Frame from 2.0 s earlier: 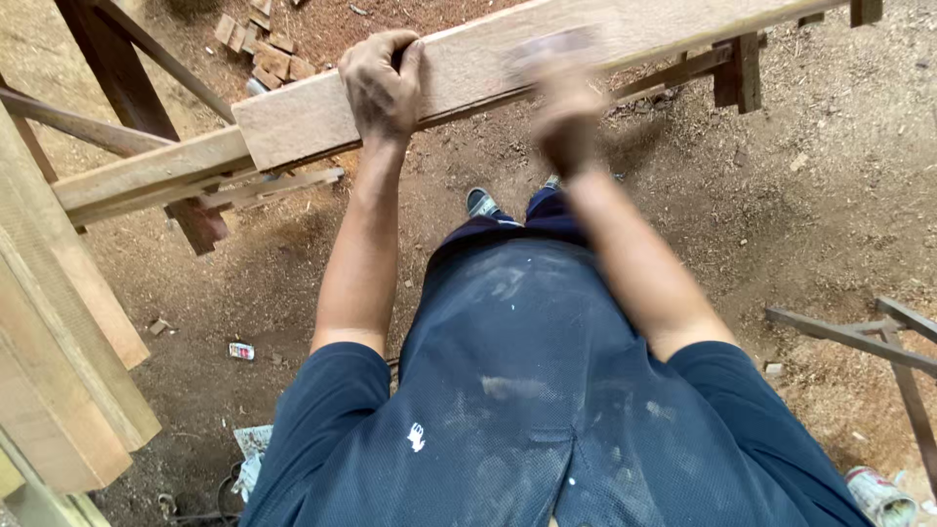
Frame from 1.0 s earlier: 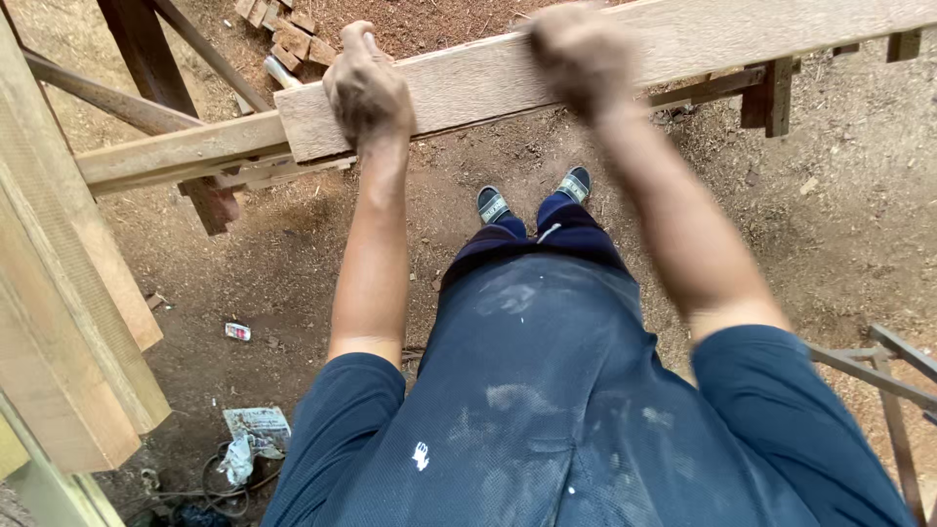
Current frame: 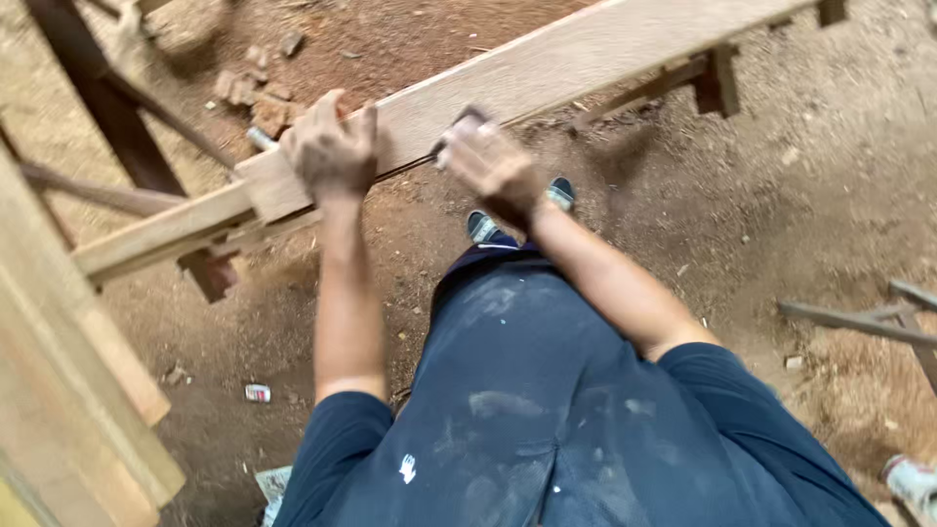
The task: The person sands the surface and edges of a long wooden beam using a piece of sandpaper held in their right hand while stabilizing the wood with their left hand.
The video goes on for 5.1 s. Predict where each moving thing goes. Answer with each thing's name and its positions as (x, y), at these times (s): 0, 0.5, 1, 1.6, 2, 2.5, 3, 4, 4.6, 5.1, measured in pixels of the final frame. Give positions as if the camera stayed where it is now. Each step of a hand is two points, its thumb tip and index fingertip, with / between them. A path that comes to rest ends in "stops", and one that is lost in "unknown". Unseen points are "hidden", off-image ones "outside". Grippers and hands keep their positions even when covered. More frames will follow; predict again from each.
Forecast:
long wooden plank: (534, 70) (573, 78) (594, 82) (565, 106) (571, 107) (532, 126) (510, 136) (504, 139) (519, 130) (517, 120)
folded dark purple sandpaper: (466, 126) (541, 116) (668, 82) (668, 89) (747, 73) (699, 63) (739, 51) (855, 37) (821, 26) (596, 107)
left hand: (370, 104)/(340, 100) (522, 170)/(489, 113) (606, 150)/(587, 68) (589, 175)/(579, 94) (594, 173)/(585, 80) (525, 186)/(516, 107) (680, 146)/(674, 33) (666, 126)/(670, 27) (666, 129)/(665, 25) (547, 178)/(517, 93)
right hand: (476, 123)/(467, 121) (564, 126)/(550, 123) (659, 102)/(641, 96) (667, 100)/(645, 112) (748, 99)/(713, 103) (683, 88)/(666, 96) (740, 55)/(715, 49) (850, 36)/(833, 19) (806, 48)/(773, 38) (651, 93)/(627, 78)

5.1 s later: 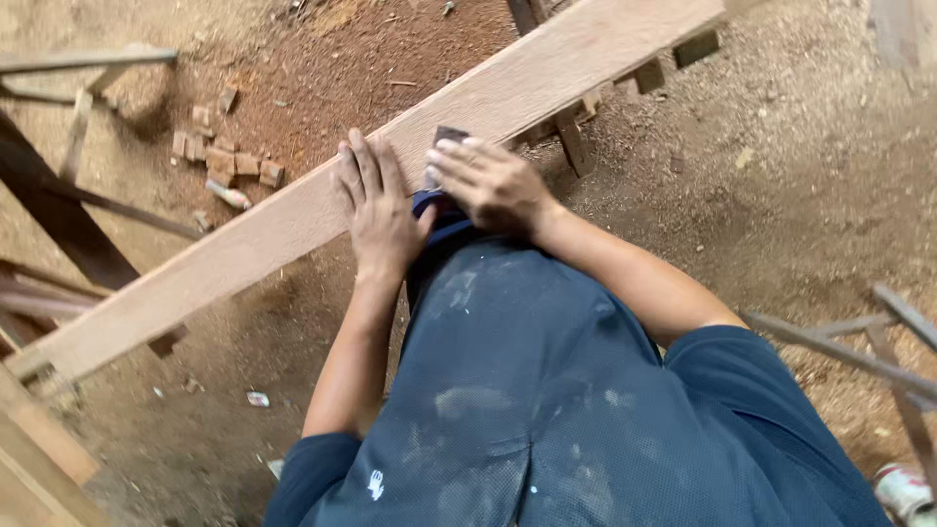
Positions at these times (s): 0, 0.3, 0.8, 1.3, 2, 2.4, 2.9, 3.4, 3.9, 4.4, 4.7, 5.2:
long wooden plank: (388, 161) (405, 141) (396, 149) (388, 139) (382, 137) (384, 134) (373, 160) (379, 163) (373, 174) (366, 198) (368, 198) (370, 183)
folded dark purple sandpaper: (447, 146) (509, 100) (637, 5) (564, 48) (415, 148) (514, 103) (637, 45) (400, 176) (257, 279) (240, 265) (190, 302) (208, 278)
left hand: (440, 208)/(384, 134) (422, 234)/(391, 207) (427, 237)/(382, 213) (324, 213)/(271, 166) (436, 192)/(381, 141) (435, 208)/(387, 152) (445, 214)/(401, 155) (404, 215)/(397, 184) (267, 274)/(263, 253) (280, 253)/(286, 233) (260, 254)/(268, 234) (225, 271)/(232, 250)
right hand: (496, 125)/(472, 114) (544, 46)/(523, 30) (622, 19)/(595, 6) (557, 52)/(555, 34) (432, 164)/(412, 168) (525, 106)/(511, 103) (588, 58)/(569, 60) (432, 211)/(422, 204) (416, 121)/(430, 81) (434, 218)/(372, 139) (437, 216)/(372, 133) (428, 219)/(373, 121)

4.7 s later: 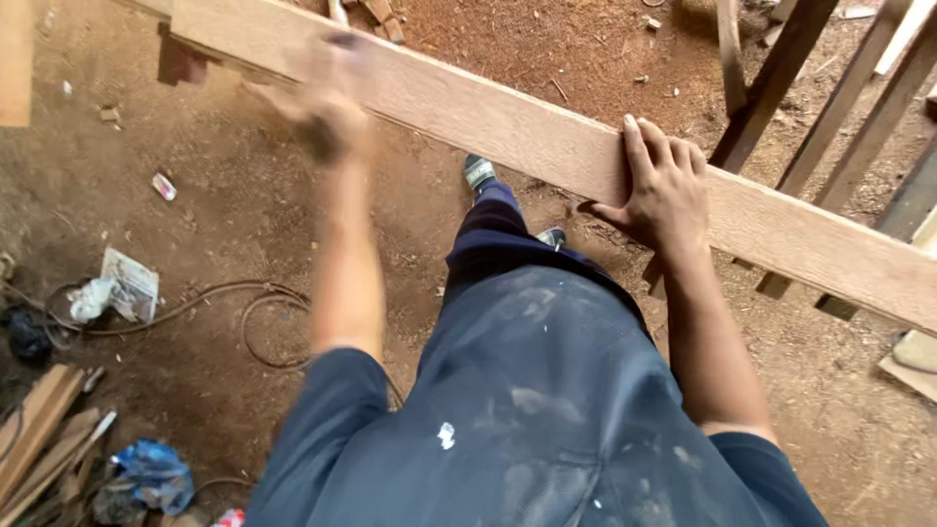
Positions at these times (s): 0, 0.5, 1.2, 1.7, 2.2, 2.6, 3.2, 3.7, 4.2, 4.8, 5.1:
long wooden plank: (564, 149) (584, 143) (583, 160) (605, 163) (588, 139) (583, 139) (596, 139) (593, 137) (579, 131) (594, 138) (593, 137)
folded dark purple sandpaper: (346, 48) (381, 50) (277, 50) (324, 36) (302, 77) (271, 60) (293, 16) outside (329, 47) (341, 52) (340, 47)
left hand: (449, 88)/(466, 80) (407, 64)/(424, 54) (283, 61)/(305, 49) (315, 56)/(337, 40) (285, 84)/(296, 67) (265, 40)/(269, 17) (283, 28)/(280, 5) (311, 23)/outside (312, 59)/(331, 41) (329, 69)/(337, 46) (318, 67)/(348, 51)
right hand: (585, 217)/(635, 116) (583, 213)/(646, 110) (436, 161)/(462, 54) (423, 147)/(445, 39) (414, 151)/(422, 43) (422, 157)/(422, 52) (437, 150)/(433, 45) (438, 145)/(433, 40) (429, 138)/(449, 23) (425, 139)/(456, 15) (425, 136)/(462, 16)

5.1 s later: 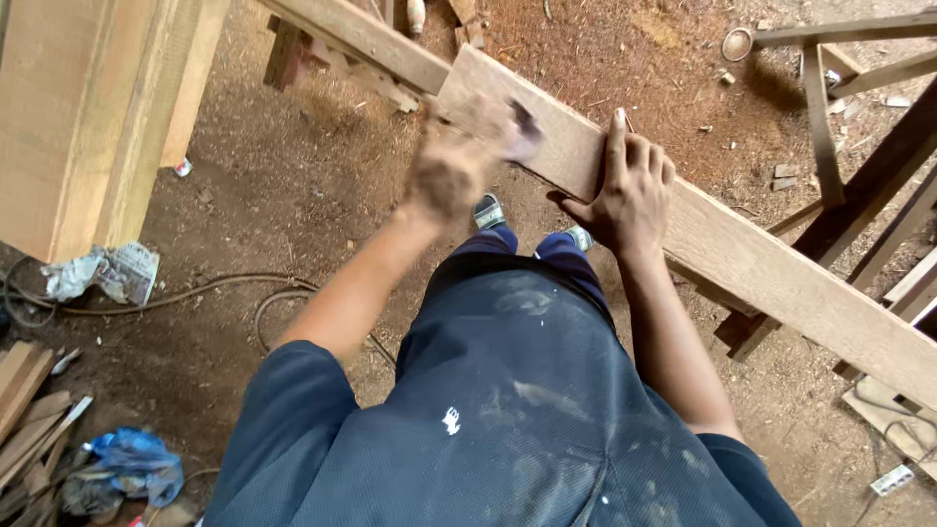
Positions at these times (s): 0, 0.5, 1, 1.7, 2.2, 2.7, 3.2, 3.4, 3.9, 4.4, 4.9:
long wooden plank: (739, 261) (743, 257) (738, 256) (740, 264) (766, 274) (766, 272) (731, 265) (702, 252) (680, 235) (676, 240) (731, 250)
folded dark purple sandpaper: (521, 129) (504, 65) (491, 74) (666, 201) (665, 227) (679, 250) (691, 271) (696, 279) (723, 284) (713, 292) (765, 289)
left hand: (496, 144)/(524, 132) (528, 79)/(519, 88) (487, 62)/(493, 74) (642, 209)/(668, 203) (572, 217)/(595, 147) (642, 243)/(680, 171) (607, 243)/(634, 212) (616, 255)/(669, 199) (604, 246)/(674, 179) (607, 196)/(673, 191) (629, 209)/(700, 185)
right hand: (547, 209)/(627, 115) (545, 209)/(629, 129) (544, 210)/(630, 126) (620, 212)/(713, 142) (634, 229)/(686, 190) (612, 242)/(705, 211) (648, 259)/(723, 231) (678, 270)/(733, 266) (711, 287)/(762, 273) (703, 266)/(746, 248) (788, 283)/(791, 280)

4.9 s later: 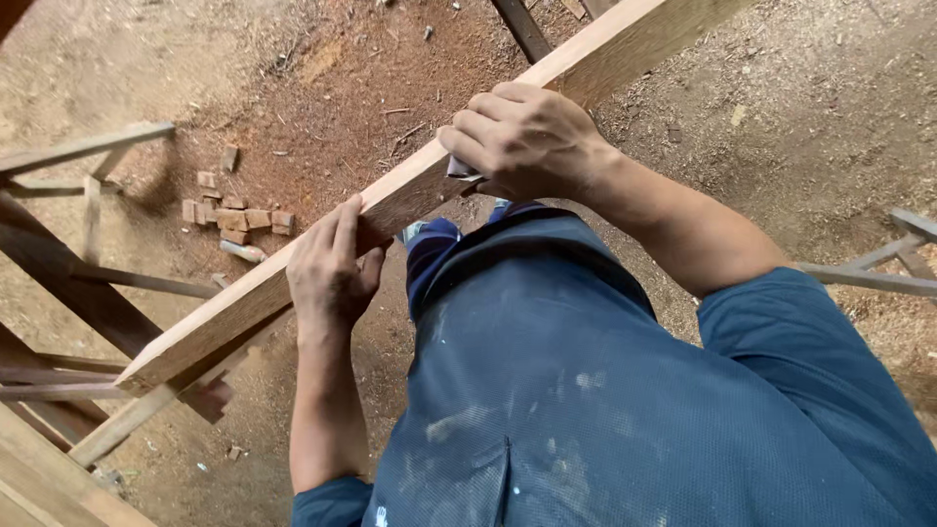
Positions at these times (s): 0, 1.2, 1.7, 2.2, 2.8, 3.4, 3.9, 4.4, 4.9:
long wooden plank: (425, 179) (383, 197) (369, 193) (397, 199) (418, 224) (407, 192) (406, 163) (418, 183) (402, 189)
folded dark purple sandpaper: (463, 167) hidden hidden hidden outside outside outside outside outside
left hand: (376, 249)/(355, 197) (401, 214)/(362, 185) (418, 188)/(368, 169) (419, 216)/(379, 177) (572, 126)/(523, 75) (640, 30)/outside (639, 23)/(602, 4) (621, 4)/(599, 9) outside/(593, 7)
right hand: (458, 147)/(462, 134) (508, 90)/(500, 64) (486, 127)/(527, 12) (573, 82)/outside (599, 108)/(641, 7) outside outside outside outside

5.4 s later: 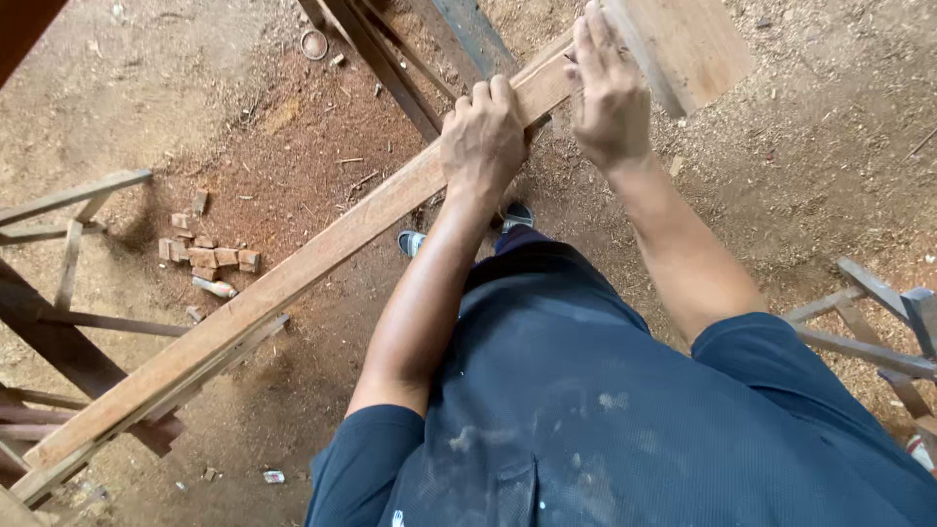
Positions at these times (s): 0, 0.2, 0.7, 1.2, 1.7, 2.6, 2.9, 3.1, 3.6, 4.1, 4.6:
long wooden plank: (329, 249) (322, 248) (324, 245) (299, 267) (251, 287) (249, 253) (245, 264) (254, 257) (295, 228) (305, 225) (306, 238)
folded dark purple sandpaper: (574, 59) (608, 45) (530, 85) (525, 103) (528, 85) (359, 176) (362, 181) (364, 184) (497, 105) (539, 73) (516, 91)
left hand: (507, 97)/(497, 103) (505, 106)/(494, 112) (488, 153)/(451, 40) (399, 229)/(339, 169) (368, 247)/(300, 186) (346, 216)/(305, 185) (349, 219)/(314, 192) (340, 207)/(315, 189) (351, 222)/(314, 203) (359, 230)/(314, 201) (365, 235)/(317, 208)
right hand: (569, 70)/(560, 41) (571, 85)/(557, 70) (491, 121)/(485, 105) (514, 98)/(503, 87) (524, 51)/(538, 38) (339, 251)/(322, 183) (428, 154)/(452, 66) (356, 268)/(336, 197) (432, 196)/(462, 106) (528, 77)/(550, 32) (521, 82)/(620, 37)

